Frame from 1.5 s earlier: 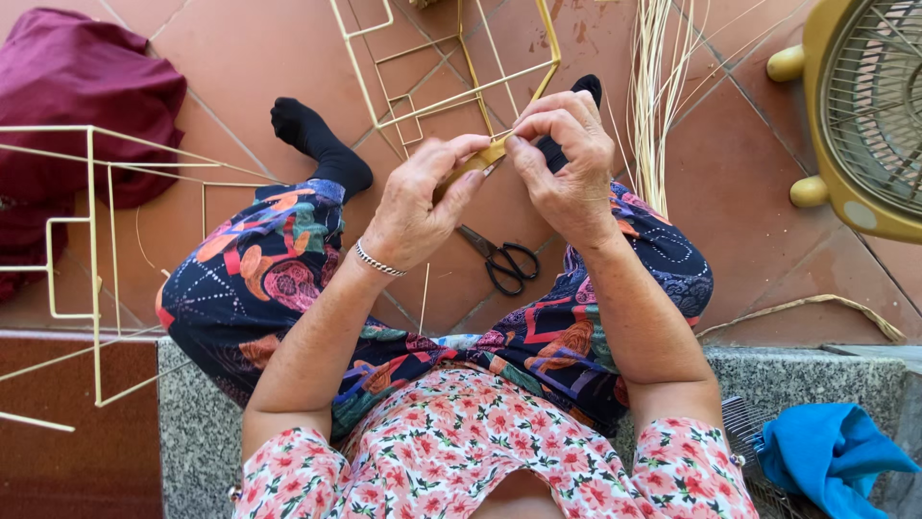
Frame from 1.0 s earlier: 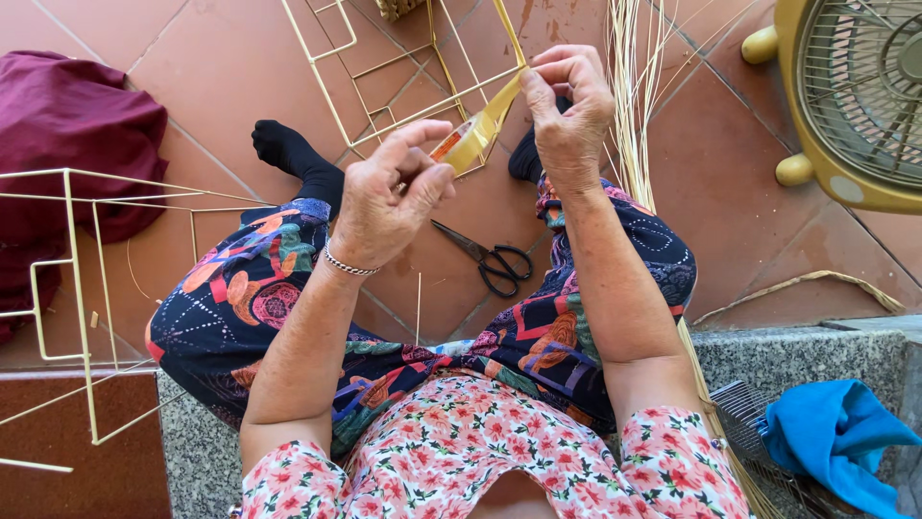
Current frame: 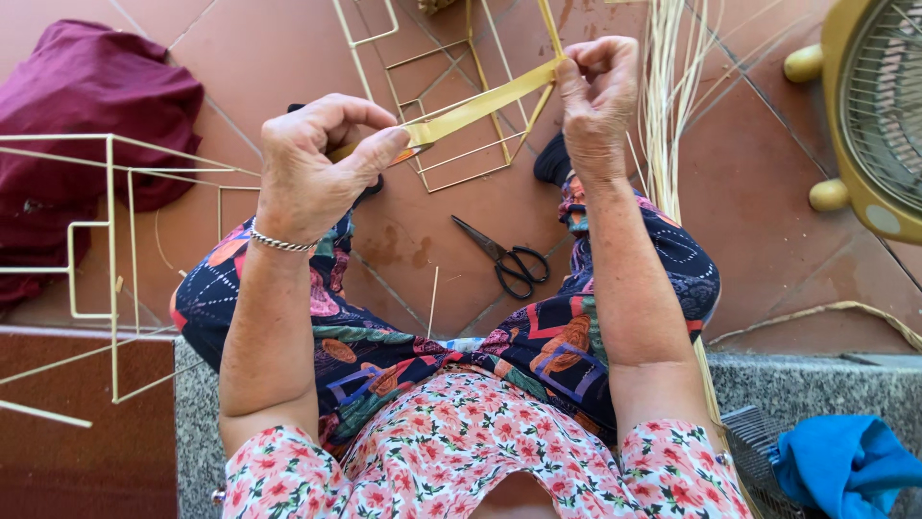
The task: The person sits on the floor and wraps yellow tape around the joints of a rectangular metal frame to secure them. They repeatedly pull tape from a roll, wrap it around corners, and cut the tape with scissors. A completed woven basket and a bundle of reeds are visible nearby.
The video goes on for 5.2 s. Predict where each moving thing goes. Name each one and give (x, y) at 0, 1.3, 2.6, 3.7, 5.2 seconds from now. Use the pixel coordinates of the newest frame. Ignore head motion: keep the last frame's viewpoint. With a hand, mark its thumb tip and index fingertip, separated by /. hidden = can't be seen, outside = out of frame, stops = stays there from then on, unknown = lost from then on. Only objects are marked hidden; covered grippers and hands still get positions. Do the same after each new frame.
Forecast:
yellow tape roll: (377, 148) (298, 157) hidden (461, 153) (275, 129)
rectangular metal wire frame: (454, 84) (437, 62) (426, 44) (437, 60) (439, 61)
left hand: (399, 136)/(391, 125) (385, 135)/(381, 130) (496, 197)/(487, 168) (488, 194)/(480, 170) (318, 101)/(267, 92)
right hand: (560, 60)/(585, 55) (541, 74)/(547, 66) (505, 152)/(487, 158) (573, 77)/(556, 108) (569, 93)/(560, 88)

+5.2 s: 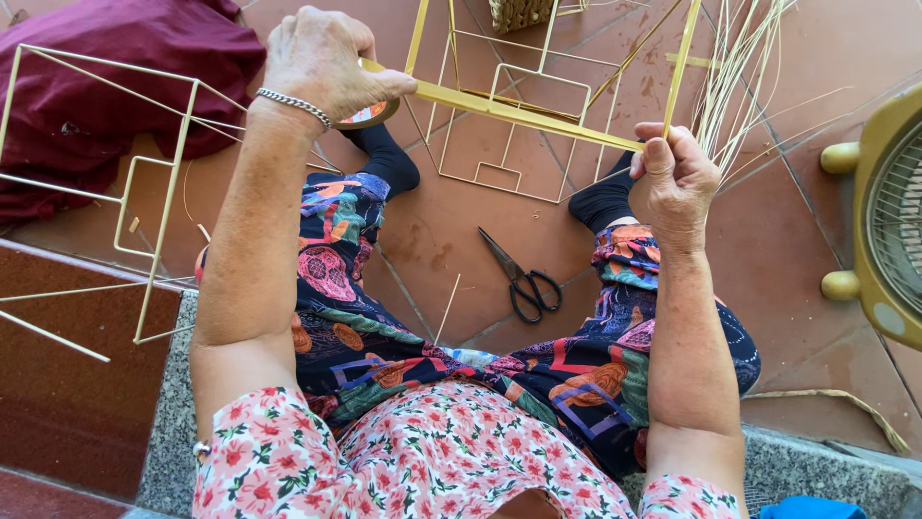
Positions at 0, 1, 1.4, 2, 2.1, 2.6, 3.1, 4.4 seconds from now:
yellow tape roll: (360, 104) hidden hidden hidden hidden hidden (418, 154) (532, 106)
rectangular metal wire frame: (536, 79) (545, 86) (541, 79) (542, 54) (532, 49) (531, 45) (532, 91) (516, 89)
left hand: (410, 88)/(363, 67) (437, 115)/(425, 106) (454, 143)/(453, 119) (484, 146)/(474, 145) (481, 143)/(470, 147) (485, 135)/(476, 134) (430, 163)/(409, 84) (501, 96)/(526, 108)
right hand: (651, 138)/(639, 132) (589, 136)/(607, 138) (647, 125)/(653, 119) (579, 148)/(586, 146) (598, 147)/(601, 143) (623, 129)/(621, 113) (443, 148)/(450, 139) (552, 106)/(566, 120)

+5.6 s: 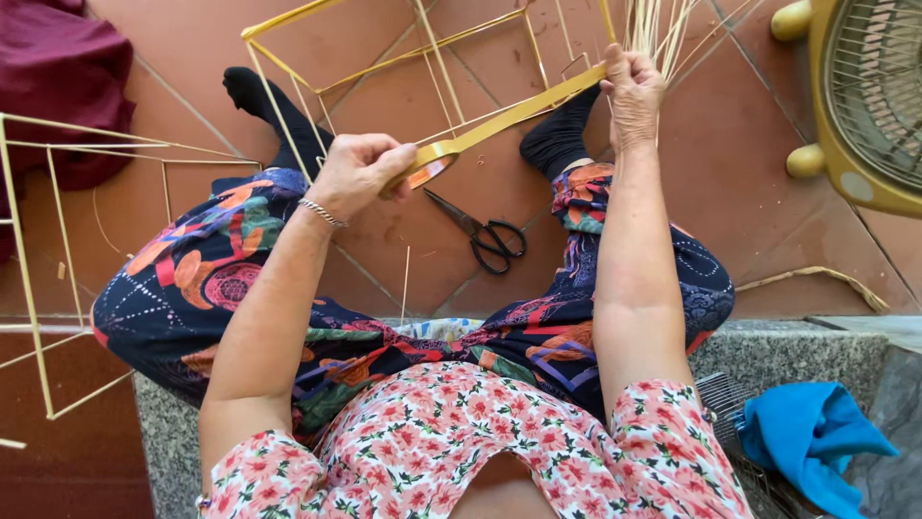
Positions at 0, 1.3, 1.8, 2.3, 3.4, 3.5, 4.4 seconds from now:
yellow tape roll: (421, 169) hidden hidden hidden (314, 203) (313, 201) hidden
rectangular metal wire frame: (432, 72) (453, 66) (451, 64) (473, 51) (468, 65) (466, 68) (471, 82)
left hand: (408, 152)/(410, 173) (352, 154)/(353, 151) (361, 162)/(347, 160) (374, 165)/(361, 170) (394, 175)/(382, 180) (395, 177)/(384, 177) (386, 190)/(380, 200)
right hand: (617, 48)/(613, 63) (589, 64)/(584, 53) (593, 79)/(595, 79) (644, 51)/(642, 40) (483, 129)/(483, 123) (454, 151)/(450, 141) (385, 184)/(395, 178)

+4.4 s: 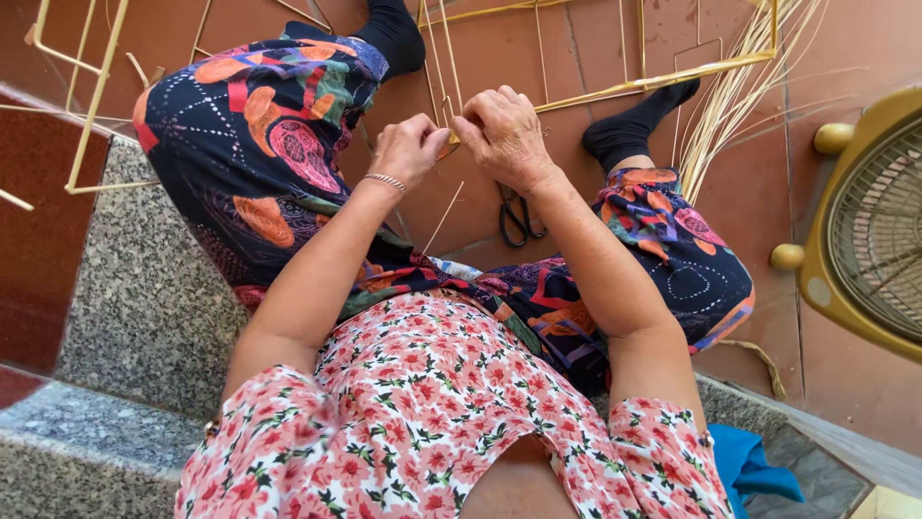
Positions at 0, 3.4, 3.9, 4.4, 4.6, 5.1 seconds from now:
rectangular metal wire frame: (591, 50) (571, 61) (570, 64) (568, 68) (586, 39) (624, 27)
short thin reed stick: (444, 216) (444, 216) (434, 201) (543, 157) (589, 190) hidden
left hand: (447, 128)/(434, 135) outside unknown

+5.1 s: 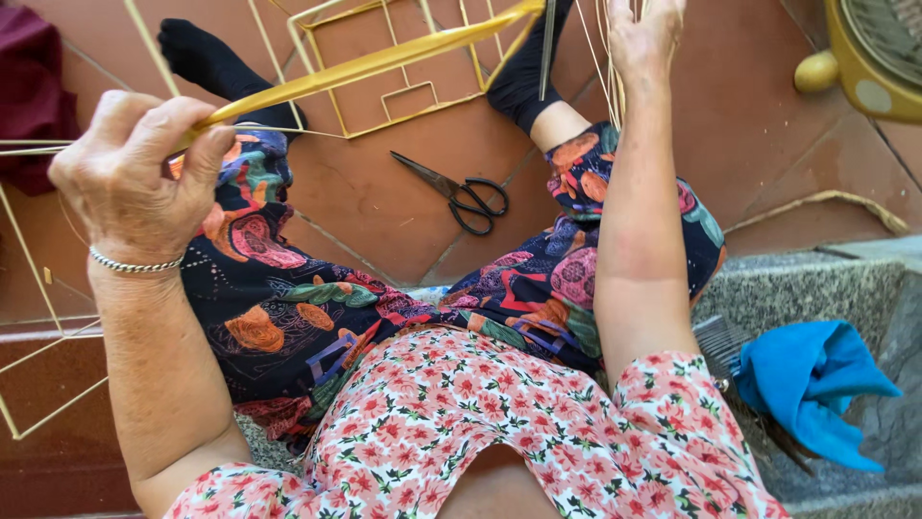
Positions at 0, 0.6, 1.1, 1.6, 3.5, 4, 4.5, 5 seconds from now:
rectangular metal wire frame: (375, 50) (362, 56) (324, 12) outside hidden (299, 7) outside outside
left hand: (223, 141)/(206, 124) (255, 133)/(241, 141) (282, 172)/(269, 179) (300, 163)/(288, 162) unknown

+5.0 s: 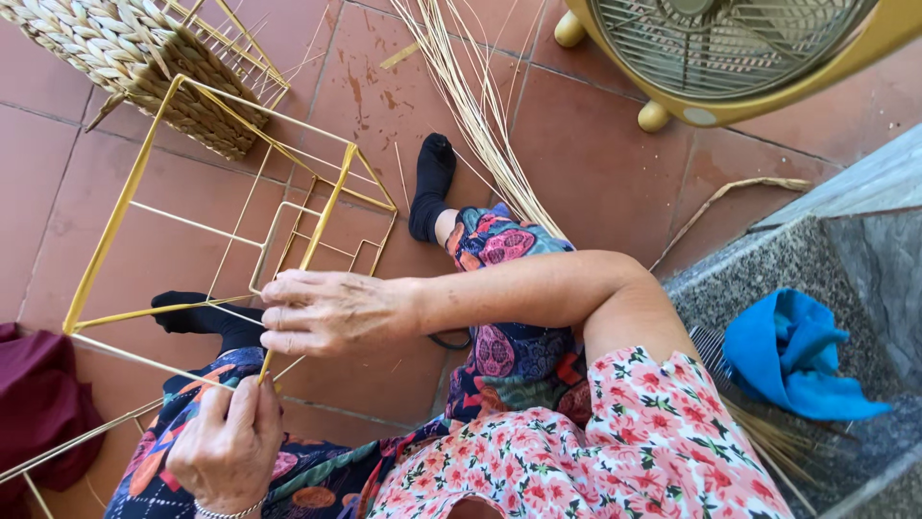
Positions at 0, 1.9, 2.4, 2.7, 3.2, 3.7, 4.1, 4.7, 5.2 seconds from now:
yellow tape roll: hidden (285, 425) (282, 425) (273, 428) (276, 387) (289, 403) (295, 394) (329, 352) (304, 363)
rectangular metal wire frame: (238, 238) (230, 252) (232, 261) (221, 257) (223, 229) (236, 217) (229, 207) (257, 259) (254, 247)
left hand: (263, 382)/(254, 376) (254, 396)/(251, 390) (245, 399)/(245, 396) (244, 405)/(244, 403) (254, 388)/(245, 382) (277, 396)/(262, 383) (280, 410)/(279, 388) (315, 349)/(319, 346) (307, 338)/(306, 338)

